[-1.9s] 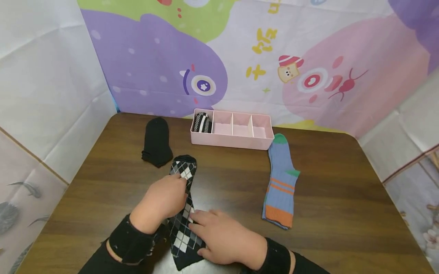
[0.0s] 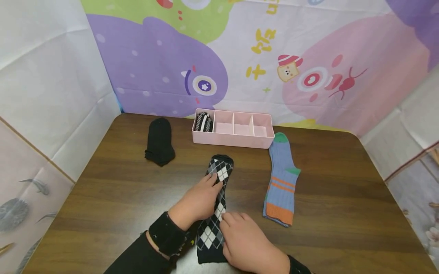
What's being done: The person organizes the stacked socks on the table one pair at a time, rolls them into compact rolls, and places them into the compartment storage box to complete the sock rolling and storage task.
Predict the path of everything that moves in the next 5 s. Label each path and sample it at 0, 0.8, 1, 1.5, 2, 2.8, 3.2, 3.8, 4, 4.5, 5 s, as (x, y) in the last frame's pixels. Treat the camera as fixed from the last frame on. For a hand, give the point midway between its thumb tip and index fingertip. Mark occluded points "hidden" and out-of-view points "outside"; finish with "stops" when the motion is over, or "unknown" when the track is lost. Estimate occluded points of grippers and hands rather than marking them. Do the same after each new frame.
black and white argyle socks: (215, 211) (213, 204) (213, 204) (213, 205) (213, 204) (215, 199) (215, 197) stops
left hand: (216, 188) (211, 234) (215, 241) (216, 239) (215, 241) (212, 237) (210, 230) (209, 225) stops
right hand: (219, 227) (220, 228) (221, 227) (220, 228) (223, 253) (221, 240) (222, 234) (220, 232) (221, 230) (221, 220) (220, 231)

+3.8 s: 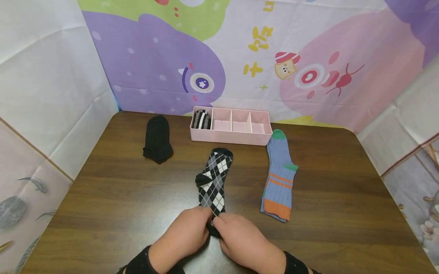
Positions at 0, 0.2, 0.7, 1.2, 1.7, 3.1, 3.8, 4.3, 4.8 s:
left hand: (206, 220) (205, 220) (208, 218) (206, 219) (208, 219) (204, 215) (205, 216) (206, 213) (204, 211)
right hand: (217, 227) (218, 225) (218, 216) (217, 226) (217, 218) stops

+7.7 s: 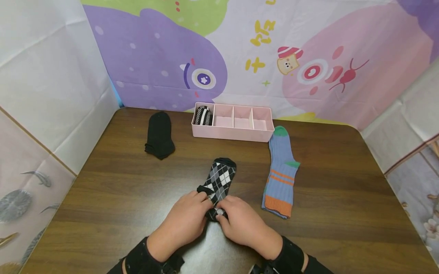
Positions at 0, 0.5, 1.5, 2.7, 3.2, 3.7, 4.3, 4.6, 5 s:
black and white argyle socks: (217, 191) (216, 192) (215, 194) (216, 197) (215, 197) (216, 197) (217, 203) stops

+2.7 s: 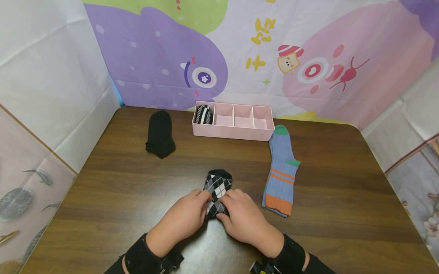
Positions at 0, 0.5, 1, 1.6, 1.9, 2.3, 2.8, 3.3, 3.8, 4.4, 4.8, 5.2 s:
black and white argyle socks: (216, 196) (215, 195) (216, 196) (217, 202) (217, 203) (218, 203) (219, 205) (219, 204) (222, 204) (219, 207) stops
left hand: (208, 199) (210, 202) (210, 201) (212, 202) (215, 207) (215, 205) (215, 203) (214, 203) (215, 202) (215, 206) stops

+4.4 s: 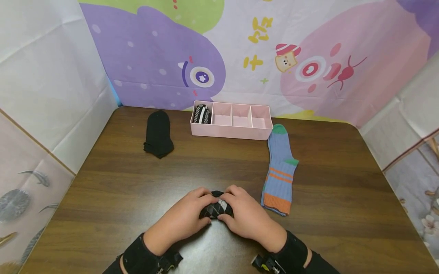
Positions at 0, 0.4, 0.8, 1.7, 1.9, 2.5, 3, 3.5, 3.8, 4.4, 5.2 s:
black and white argyle socks: (217, 206) (218, 210) (218, 209) (214, 212) (214, 211) (216, 207) (214, 203) (214, 199) (214, 201) (218, 199) (226, 200)
left hand: (214, 206) (214, 206) (213, 206) (212, 201) (212, 200) (214, 202) (213, 201) (211, 195) (212, 195) (214, 198) (222, 203)
right hand: (216, 204) (215, 208) (214, 205) (216, 212) (215, 210) (216, 202) (216, 198) (219, 202) (218, 198) (220, 194) (225, 192)

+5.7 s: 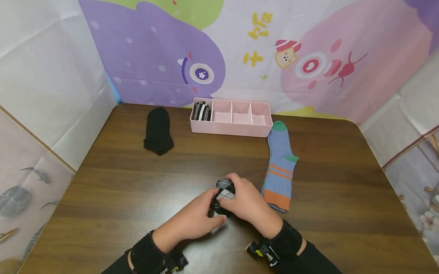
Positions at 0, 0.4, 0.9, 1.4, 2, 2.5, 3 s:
black and white argyle socks: (224, 196) (224, 195) (224, 197) (225, 197) (225, 196) (227, 181) (226, 134)
left hand: (221, 197) (216, 190) (197, 130) (188, 116) (192, 120) stops
right hand: (220, 185) (220, 185) (220, 185) (221, 186) (220, 185) (225, 173) (224, 130)

